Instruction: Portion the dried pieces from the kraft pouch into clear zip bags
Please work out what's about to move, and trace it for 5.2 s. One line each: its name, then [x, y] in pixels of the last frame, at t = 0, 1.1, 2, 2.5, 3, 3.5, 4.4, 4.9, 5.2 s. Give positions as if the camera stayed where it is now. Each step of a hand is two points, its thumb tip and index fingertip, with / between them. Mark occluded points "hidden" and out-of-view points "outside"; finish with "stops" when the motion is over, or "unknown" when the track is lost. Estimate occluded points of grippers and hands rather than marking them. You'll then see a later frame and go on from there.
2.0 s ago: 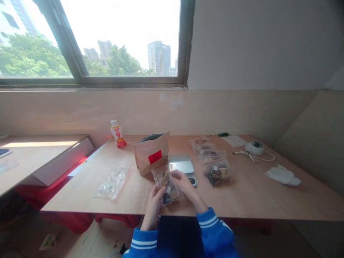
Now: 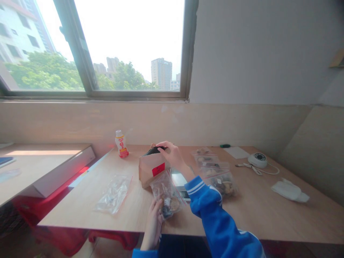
clear zip bag with red seal: [168, 196] [168, 197] [176, 198] [175, 198] [176, 198] [176, 199] [176, 201] [178, 204] [173, 202]
left hand: [163, 200]/[162, 194] [167, 208]/[165, 192] [166, 200]/[164, 193] [166, 200]/[165, 193] [167, 201]/[165, 195] [166, 200]/[165, 195] [163, 199]/[164, 195] stops
right hand: [159, 148]/[156, 147] [175, 184]/[172, 185] [172, 205]/[171, 202] [175, 196]/[174, 197] [171, 198]/[170, 199] [170, 202]/[169, 200] unknown

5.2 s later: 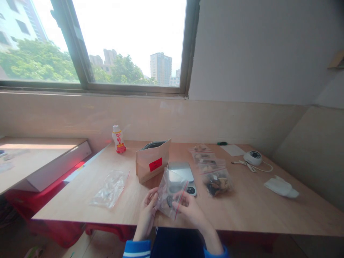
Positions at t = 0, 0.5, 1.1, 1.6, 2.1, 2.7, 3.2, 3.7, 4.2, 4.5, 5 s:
clear zip bag with red seal: [170, 197] [169, 195] [169, 195] [169, 195] [170, 195] [169, 194] [175, 201] [168, 198] [146, 195] [146, 195] [125, 189]
dark dried slice: [174, 201] [187, 168] [157, 140] [160, 138] hidden hidden hidden hidden hidden hidden hidden
small tan dried piece: hidden hidden hidden hidden hidden hidden [177, 214] [164, 213] [142, 214] [140, 213] [125, 208]
left hand: [159, 194]/[159, 190] [155, 194]/[157, 190] [155, 194]/[157, 191] [155, 194]/[158, 191] [155, 194]/[158, 190] [158, 195]/[157, 189] [165, 197]/[166, 192] [152, 195]/[151, 190] [131, 198]/[127, 196] [131, 199]/[128, 196] [110, 195]/[108, 195]
right hand: [173, 203]/[174, 200] [188, 166]/[189, 165] [152, 139]/[149, 139] [154, 139]/[152, 139] [170, 141]/[166, 142] [178, 189]/[176, 186] [184, 186]/[181, 187] [181, 188]/[177, 189] [179, 190]/[175, 194] [182, 186]/[177, 191] [211, 186]/[206, 193]

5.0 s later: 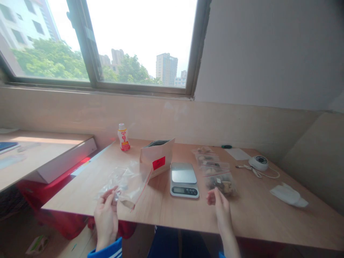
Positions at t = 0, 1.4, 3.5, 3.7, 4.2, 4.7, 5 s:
clear zip bag with red seal: [129, 186] [121, 183] [120, 181] [120, 181] [130, 183] [126, 183] [122, 183]
small tan dried piece: [128, 204] [133, 190] [156, 135] hidden hidden hidden hidden
left hand: [115, 191]/[113, 190] [126, 186]/[127, 181] [158, 136]/[155, 135] [158, 140]/[155, 137] [127, 186]/[117, 181] unknown
right hand: [215, 188]/[209, 195] [214, 197]/[224, 189] [216, 197]/[223, 189] [215, 198]/[223, 189] [216, 197]/[223, 188] [216, 197]/[223, 189] [220, 197]/[222, 195]

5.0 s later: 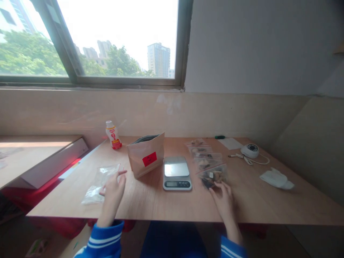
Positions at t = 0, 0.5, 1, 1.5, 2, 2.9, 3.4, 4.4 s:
clear zip bag of dried pieces with white sachet: [212, 176] [210, 182] [193, 193] [172, 179] [173, 182] [168, 186] [192, 180] [168, 185]
left hand: [124, 176]/[127, 173] [187, 192]/[183, 177] [184, 198]/[183, 200] [183, 196]/[182, 194] [180, 194]/[182, 199] [180, 193]/[179, 202] [181, 194]/[184, 199] [175, 194]/[176, 202]
right hand: [212, 187]/[214, 185] [217, 185]/[215, 185] [200, 183]/[195, 182] [179, 191]/[180, 189] [184, 190]/[180, 194] [183, 192]/[180, 195] [191, 190]/[190, 192] [178, 197]/[177, 202]

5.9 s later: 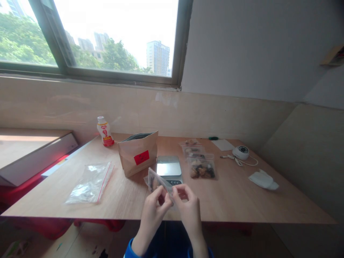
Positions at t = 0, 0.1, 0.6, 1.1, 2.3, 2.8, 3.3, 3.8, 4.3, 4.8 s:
clear zip bag of dried pieces with white sachet: [157, 183] [170, 185] [178, 188] [164, 189] [167, 195] [168, 198] [168, 198] [168, 198] [166, 195] [162, 191]
left hand: [169, 195]/[165, 204] [168, 195]/[163, 205] [162, 187]/[166, 196] [148, 187]/[161, 180] [159, 185]/[162, 183] unknown
right hand: [178, 187]/[176, 190] [188, 184]/[187, 187] [192, 184]/[190, 186] [182, 184]/[181, 185] [168, 197]/[166, 185] [169, 199]/[165, 188] [170, 202]/[166, 188] [171, 204]/[167, 188] [168, 198]/[167, 187] [170, 194]/[170, 184]

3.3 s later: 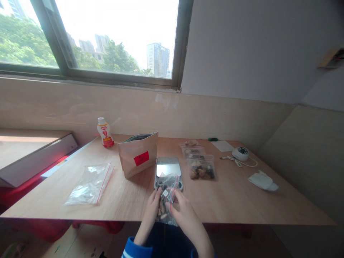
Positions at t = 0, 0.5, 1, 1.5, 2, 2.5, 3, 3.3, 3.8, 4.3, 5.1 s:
clear zip bag of dried pieces with white sachet: [168, 199] [168, 200] [166, 196] [161, 192] [153, 186] [145, 186] [148, 185] [144, 177] [146, 174] [145, 180] [148, 177]
tan dried slice: hidden hidden hidden hidden [173, 167] [137, 134] hidden hidden hidden hidden hidden
pinch of brown dried pieces: hidden hidden hidden hidden hidden hidden hidden hidden hidden [158, 181] [164, 172]
left hand: [163, 189]/[165, 188] [163, 187]/[165, 188] [159, 187]/[161, 185] [153, 184]/[156, 183] [144, 184]/[148, 178] [134, 184]/[140, 179] [138, 184]/[141, 178] [141, 187]/[143, 176] [150, 189]/[145, 173] [151, 194]/[149, 182] [147, 190]/[148, 176]
right hand: [169, 203]/[166, 189] [171, 205]/[167, 189] [168, 199]/[166, 188] [170, 195]/[169, 185] [177, 172]/[176, 166] [147, 139]/[135, 137] [143, 137]/[137, 137] [152, 140]/[143, 138] [156, 175]/[155, 172] [149, 191]/[150, 180] [161, 176]/[157, 168]

